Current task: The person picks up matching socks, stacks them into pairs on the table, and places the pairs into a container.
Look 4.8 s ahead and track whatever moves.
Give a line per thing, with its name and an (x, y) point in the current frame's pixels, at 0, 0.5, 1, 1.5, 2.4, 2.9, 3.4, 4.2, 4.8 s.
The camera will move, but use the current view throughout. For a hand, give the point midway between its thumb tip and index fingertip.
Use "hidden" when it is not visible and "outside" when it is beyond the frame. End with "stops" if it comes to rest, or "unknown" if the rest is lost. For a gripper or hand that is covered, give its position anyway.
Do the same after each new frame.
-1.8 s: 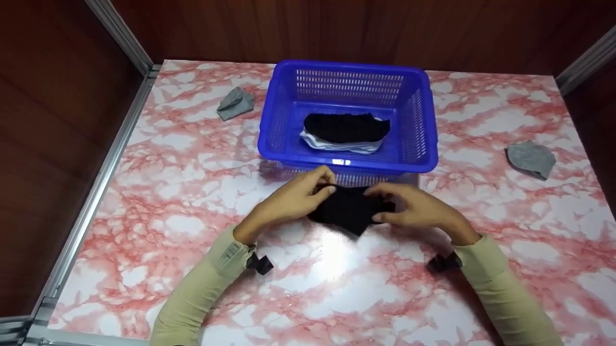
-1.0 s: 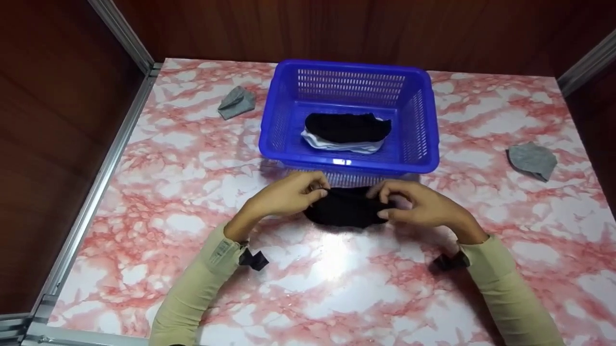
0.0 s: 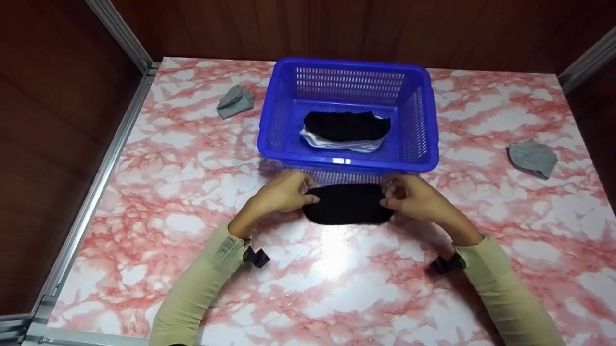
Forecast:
pair of black socks: (348, 204) (349, 205) (350, 205) (352, 206) (350, 205) (352, 209) (358, 196) (361, 158) (355, 128)
left hand: (321, 196) (313, 200) (322, 194) (327, 191) (322, 188) (321, 191) (324, 180) (326, 141) (327, 111)
right hand: (386, 192) (385, 189) (387, 199) (387, 198) (384, 193) (387, 196) (397, 182) (396, 144) (387, 118)

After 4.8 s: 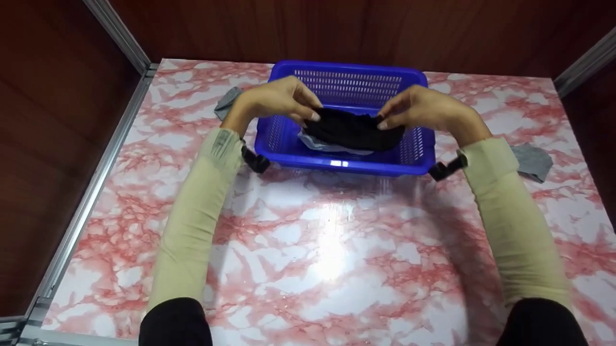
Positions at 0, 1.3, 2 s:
right hand: (384, 121) (378, 109) (377, 121)

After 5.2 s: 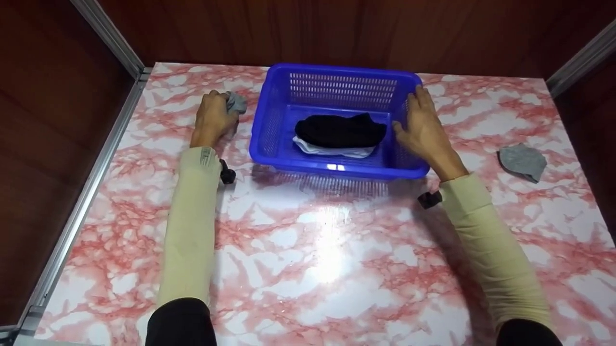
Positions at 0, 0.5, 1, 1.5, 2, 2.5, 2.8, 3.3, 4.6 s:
gray ankle sock: (235, 103) (236, 107) (228, 109) (248, 131) (304, 183) (330, 209) (330, 213) (319, 220) (327, 224)
left hand: (238, 103) (235, 108) (232, 107) (251, 130) (303, 182) (327, 207) (330, 213) (319, 193) (305, 205)
right hand: (408, 105) (407, 107) (407, 107) (407, 107) (408, 109) (408, 104) (394, 126) (359, 185) (373, 215)

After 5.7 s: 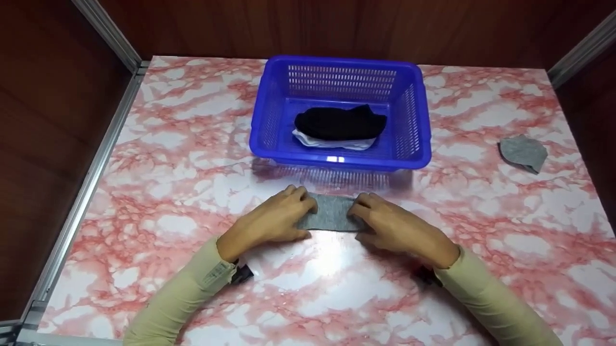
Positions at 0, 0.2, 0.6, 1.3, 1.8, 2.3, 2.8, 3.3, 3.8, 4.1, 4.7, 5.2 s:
gray ankle sock: (332, 212) (333, 212) (337, 211) (337, 201) (334, 210) stops
left hand: (318, 222) (317, 217) (323, 217) (315, 193) (306, 203) (309, 197) (315, 205) (319, 198) (313, 158) (310, 136) (287, 103) (277, 98)
right hand: (358, 226) (361, 219) (364, 217) (374, 197) (375, 198) (374, 199) (372, 209) (372, 206) (416, 174) (459, 142) (514, 127) (536, 140)

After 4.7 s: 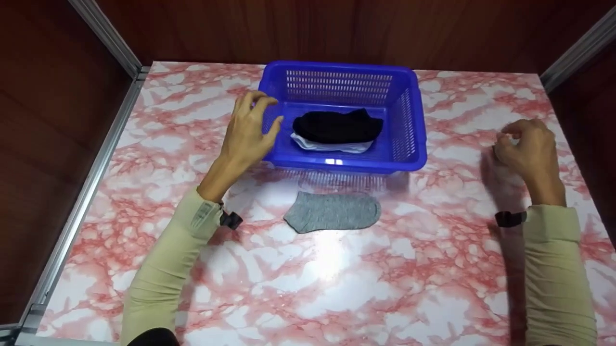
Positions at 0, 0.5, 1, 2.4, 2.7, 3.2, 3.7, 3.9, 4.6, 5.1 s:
gray ankle sock: (515, 154) (514, 154) (515, 154) (475, 145) (462, 154) (410, 187) (360, 219) (358, 220) (358, 219) (353, 225)
left hand: (285, 107) (275, 103) (270, 100) (268, 101) (268, 101) (268, 101) (268, 100) (268, 95) (345, 201) (353, 212)
right hand: (507, 130) (530, 143) (527, 152) (484, 140) (471, 149) (420, 180) (370, 213) (370, 210) (378, 210) (366, 213)

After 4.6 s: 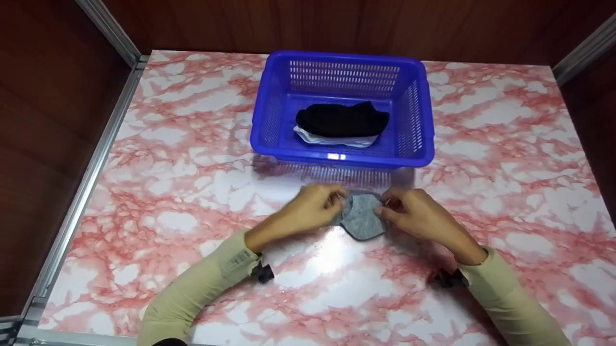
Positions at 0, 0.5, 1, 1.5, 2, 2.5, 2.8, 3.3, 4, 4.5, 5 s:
gray ankle sock: (336, 219) (336, 219) (336, 219) (336, 219) (336, 219) (336, 219) (336, 219) (336, 219) (348, 206) (348, 203) (343, 203)
gray ankle sock: (363, 216) (358, 222) (356, 216) (354, 214) (352, 207) (349, 200) (339, 207) (339, 207) (347, 201) stops
left hand: (349, 197) (357, 208) (356, 201) (350, 197) (330, 186) (320, 187) (307, 197) (305, 198) (320, 191) (318, 184) (316, 185)
right hand: (383, 206) (370, 210) (372, 206) (378, 213) (382, 203) (393, 189) (383, 196) (384, 203) (390, 196) stops

